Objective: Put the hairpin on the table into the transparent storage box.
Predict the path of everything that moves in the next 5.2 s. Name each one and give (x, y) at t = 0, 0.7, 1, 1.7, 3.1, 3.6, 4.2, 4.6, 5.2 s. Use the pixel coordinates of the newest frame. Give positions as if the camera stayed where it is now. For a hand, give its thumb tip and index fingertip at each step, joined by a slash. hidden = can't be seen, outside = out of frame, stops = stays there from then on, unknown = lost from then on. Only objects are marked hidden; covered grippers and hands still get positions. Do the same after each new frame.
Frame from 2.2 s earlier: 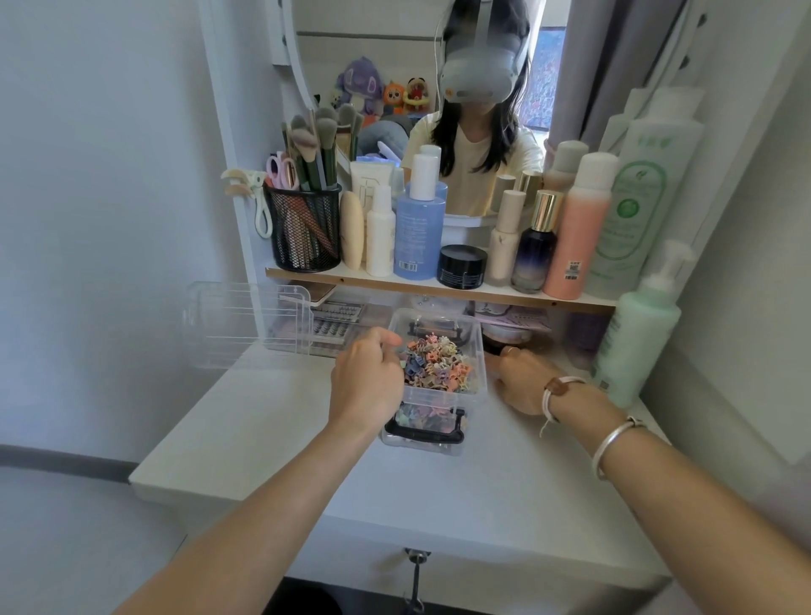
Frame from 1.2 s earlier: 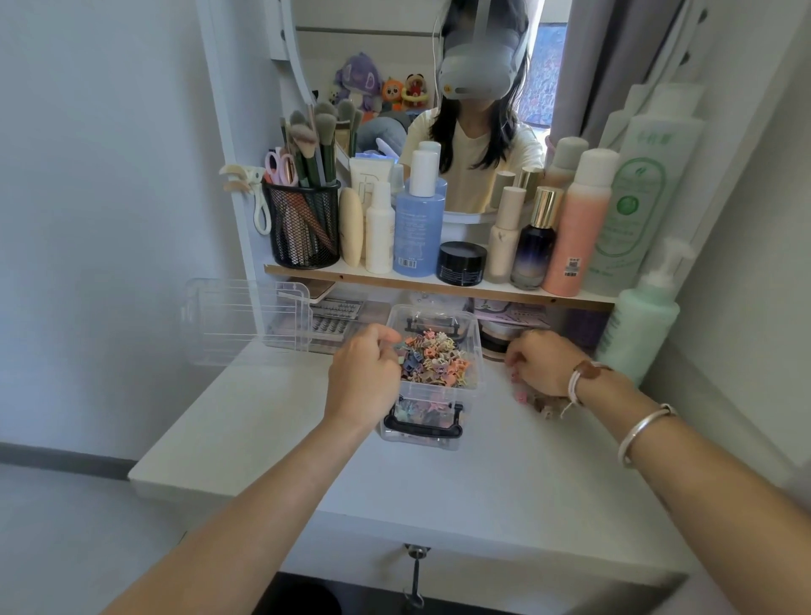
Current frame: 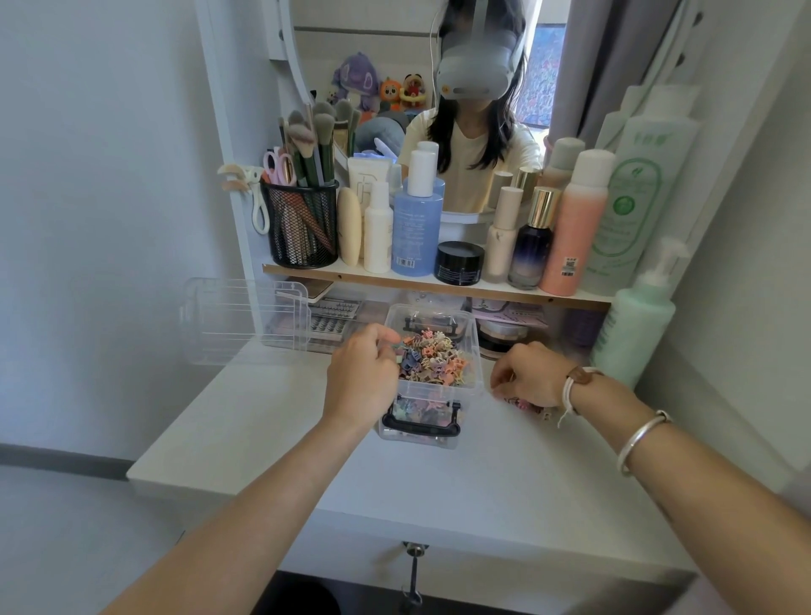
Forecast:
bunch of small colorful hair clips: (532, 406) (532, 406) (532, 406) (532, 406) (528, 392) (552, 395) (541, 396) (555, 402) (546, 405)
right hand: (491, 384)/(489, 381) (503, 325)/(496, 322) (507, 400)/(498, 389) (488, 339)/(480, 319) (512, 376)/(502, 370) (478, 350)/(457, 332) (544, 378)/(520, 381) (515, 345)/(505, 338) (549, 415)/(528, 398)

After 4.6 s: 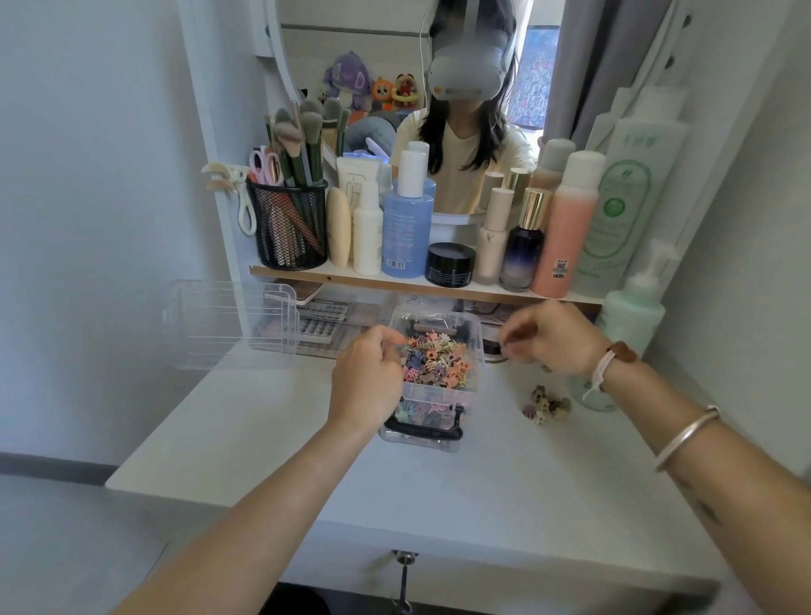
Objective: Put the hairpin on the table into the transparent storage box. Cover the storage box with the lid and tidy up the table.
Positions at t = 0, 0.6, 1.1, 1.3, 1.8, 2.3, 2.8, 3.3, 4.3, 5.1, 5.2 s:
transparent storage box with black latches: (432, 378) (432, 378) (432, 378) (432, 378) (432, 378) (432, 378) (432, 378) (432, 378) (432, 380) (359, 396) (347, 390)
bunch of small colorful hair clips: (546, 404) (538, 408) (555, 406) (555, 406) (540, 400) (553, 399) (537, 390) (560, 400) hidden hidden hidden
left hand: (385, 342)/(401, 332) (385, 339)/(401, 331) (385, 339)/(400, 334) (387, 340)/(402, 335) (385, 340)/(402, 335) (385, 342)/(402, 335) (386, 340)/(403, 334) (386, 341)/(402, 333) (387, 342)/(404, 334) (312, 347)/(338, 323) (303, 337)/(327, 316)
right hand: (506, 348)/(496, 340) (541, 418)/(520, 400) (456, 364)/(442, 351) (478, 348)/(463, 336) (542, 400)/(529, 395) (463, 339)/(463, 331) (533, 387)/(513, 371) (469, 330)/(458, 315) (539, 364)/(532, 360) (390, 313)/(379, 308) (365, 310)/(354, 303)

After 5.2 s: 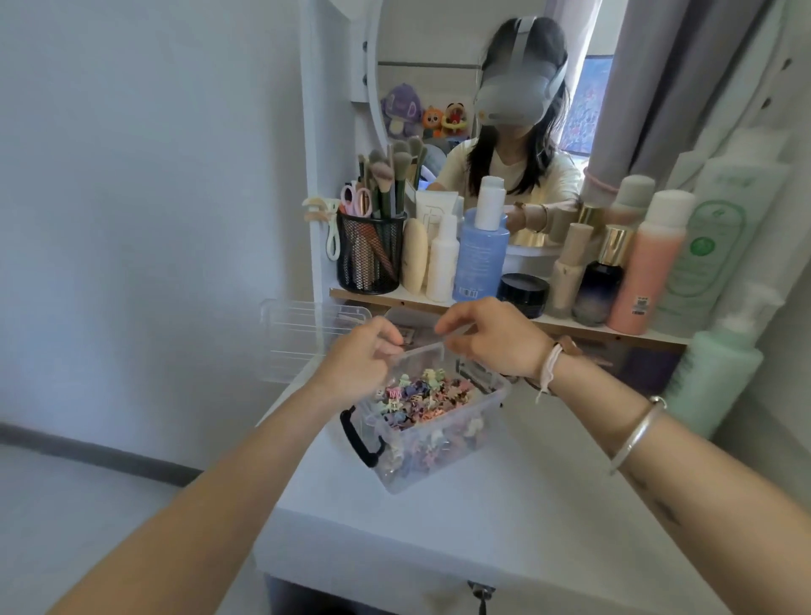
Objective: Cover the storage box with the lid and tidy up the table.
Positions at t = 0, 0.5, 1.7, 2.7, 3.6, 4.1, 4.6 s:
transparent storage box with black latches: (426, 413) (422, 418) (422, 418) (399, 424) (396, 424) (396, 421) (383, 417)
clear plastic box lid: (313, 340) (344, 333) (419, 373) (402, 382) (393, 376) (391, 376) (381, 371)
left hand: (382, 359)/(406, 340) (313, 330)/(321, 284) (449, 458)/(446, 418) (394, 375)/(406, 351) (344, 375)/(348, 393) (325, 365)/(337, 378) (321, 349)/(329, 341)
right hand: (443, 337)/(430, 329) (350, 314)/(340, 293) (501, 392)/(468, 364) (461, 347)/(459, 370) (448, 364)/(449, 395) (451, 364)/(452, 399) (441, 356)/(455, 406)

